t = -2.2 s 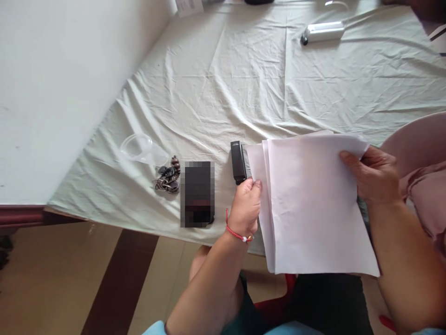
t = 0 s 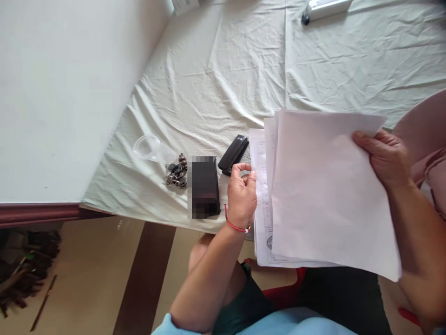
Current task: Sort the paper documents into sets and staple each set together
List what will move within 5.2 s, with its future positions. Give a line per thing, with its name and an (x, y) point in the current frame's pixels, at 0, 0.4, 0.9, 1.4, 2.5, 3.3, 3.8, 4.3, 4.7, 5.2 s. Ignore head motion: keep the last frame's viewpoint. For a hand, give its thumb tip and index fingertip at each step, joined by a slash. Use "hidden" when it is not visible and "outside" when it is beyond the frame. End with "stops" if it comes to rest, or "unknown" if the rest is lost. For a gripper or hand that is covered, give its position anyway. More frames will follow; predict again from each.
stack of white paper documents: (325, 191) (323, 193) (322, 197) (308, 192) (312, 197) (307, 195) (310, 195) (307, 199) (307, 199) (310, 195)
left hand: (258, 170)/(249, 170) (258, 171)/(250, 164) (258, 169)/(259, 168) stops
right hand: (350, 135)/(353, 129) (344, 139)/(347, 132) (340, 140)/(342, 133) (339, 142)/(339, 133) (339, 142)/(340, 136) (338, 139)/(347, 139) (336, 140)/(342, 140) (368, 127)/(371, 135) (362, 130)/(367, 137) (339, 140)/(345, 138)

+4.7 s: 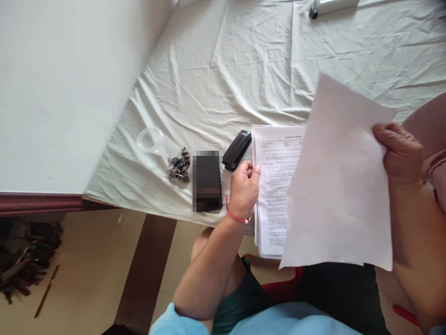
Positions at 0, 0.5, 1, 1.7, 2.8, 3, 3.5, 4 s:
right hand: (369, 127)/(372, 135) (344, 137)/(350, 135) (345, 138)/(347, 136) (344, 137)/(346, 137) (343, 136)/(347, 134) (342, 140)/(349, 136) (345, 137)/(355, 133) (346, 137)/(357, 134)

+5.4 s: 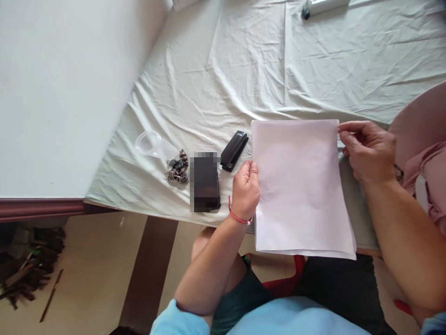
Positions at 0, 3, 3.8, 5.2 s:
stack of white paper documents: (300, 187) (298, 219) (288, 212) (289, 217)
black stapler: (234, 150) (257, 128) (254, 126) (258, 128)
left hand: (256, 163)/(258, 176) (256, 178)/(254, 185) (246, 175)/(246, 181) (251, 176)/(245, 185)
right hand: (340, 134)/(338, 127) (260, 127)/(252, 122) (246, 135)/(249, 130) (273, 151)/(266, 152)

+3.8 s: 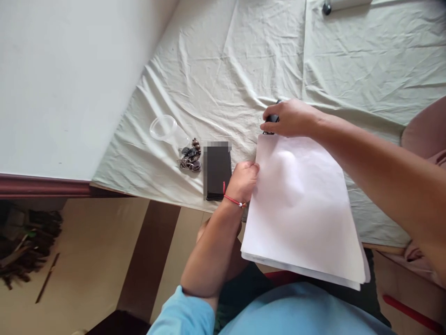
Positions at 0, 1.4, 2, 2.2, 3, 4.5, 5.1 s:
stack of white paper documents: (302, 205) (302, 209) (300, 202) (303, 208) (300, 205) (307, 210) (302, 179)
black stapler: (272, 118) (282, 116) stops
left hand: (260, 167)/(262, 172) (266, 168)/(260, 177) (261, 167)/(258, 175) (263, 168)/(260, 176) (264, 169)/(261, 177) (277, 167)/(269, 178) (270, 156)/(265, 159)
right hand: (263, 127)/(265, 123) (290, 144)/(280, 146) (289, 145)/(281, 145) (291, 127)/(283, 128) (261, 118)/(257, 113) unknown

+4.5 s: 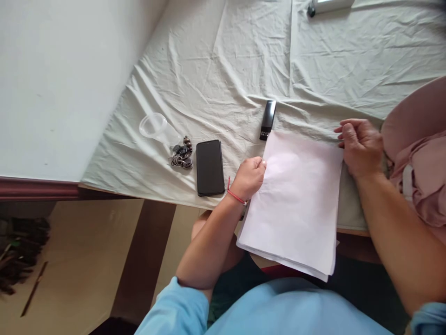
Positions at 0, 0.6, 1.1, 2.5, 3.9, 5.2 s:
stack of white paper documents: (295, 200) (289, 171) (307, 167) (312, 174) (317, 171) (317, 173)
left hand: (267, 161)/(259, 172) (258, 149)/(254, 153) (273, 151)/(270, 149) (256, 139)/(258, 144) (260, 149)/(256, 146) (269, 141)/(262, 145)

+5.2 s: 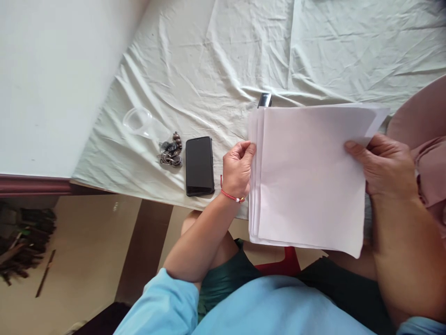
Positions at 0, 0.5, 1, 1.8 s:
stack of white paper documents: (311, 177) (310, 177) (313, 176) (321, 163)
left hand: (260, 140)/(253, 145) (256, 138)/(250, 143) (258, 139)/(254, 146) (246, 137)/(244, 145)
right hand: (343, 144)/(348, 134) (343, 144)/(348, 133) (344, 143)/(351, 133) (368, 135)/(379, 124)

